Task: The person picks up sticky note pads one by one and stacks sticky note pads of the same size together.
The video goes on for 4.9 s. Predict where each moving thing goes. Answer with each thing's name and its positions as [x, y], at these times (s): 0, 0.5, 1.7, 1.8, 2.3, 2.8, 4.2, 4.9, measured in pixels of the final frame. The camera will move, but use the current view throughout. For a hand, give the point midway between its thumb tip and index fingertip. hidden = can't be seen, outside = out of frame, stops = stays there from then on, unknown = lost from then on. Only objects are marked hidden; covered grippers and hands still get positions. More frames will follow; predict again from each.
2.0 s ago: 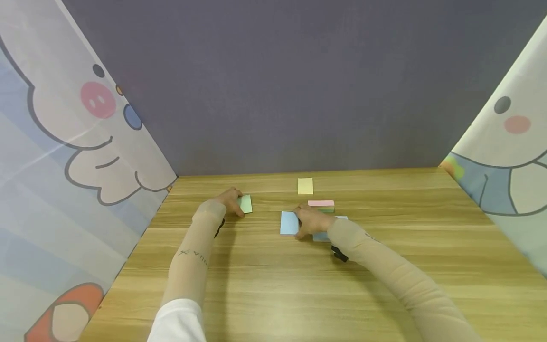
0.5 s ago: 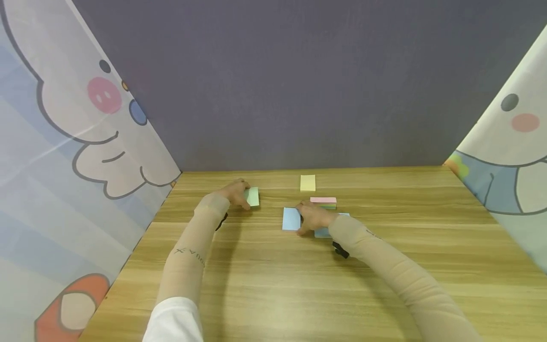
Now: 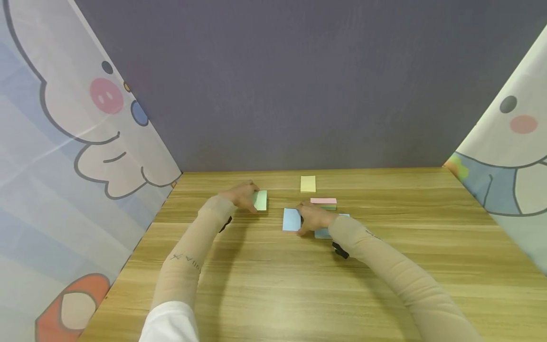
light green sticky note pad: [259, 200] [263, 203] [280, 213] [280, 213] [284, 216] stops
left hand: [256, 203] [261, 205] [277, 217] [278, 218] [283, 222] stops

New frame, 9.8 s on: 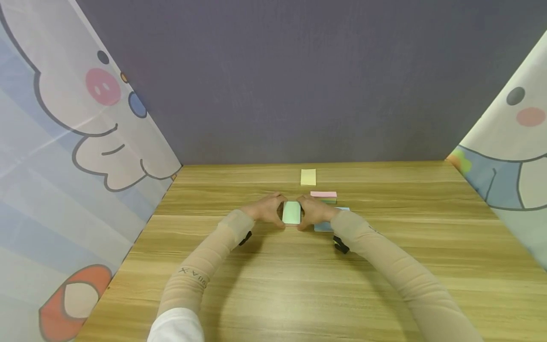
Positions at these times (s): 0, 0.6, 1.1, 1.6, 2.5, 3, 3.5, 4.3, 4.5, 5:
right hand: [295, 219] [295, 219] [295, 220] [296, 220] [295, 220] [295, 214] [305, 189] [322, 168] [321, 165] unknown

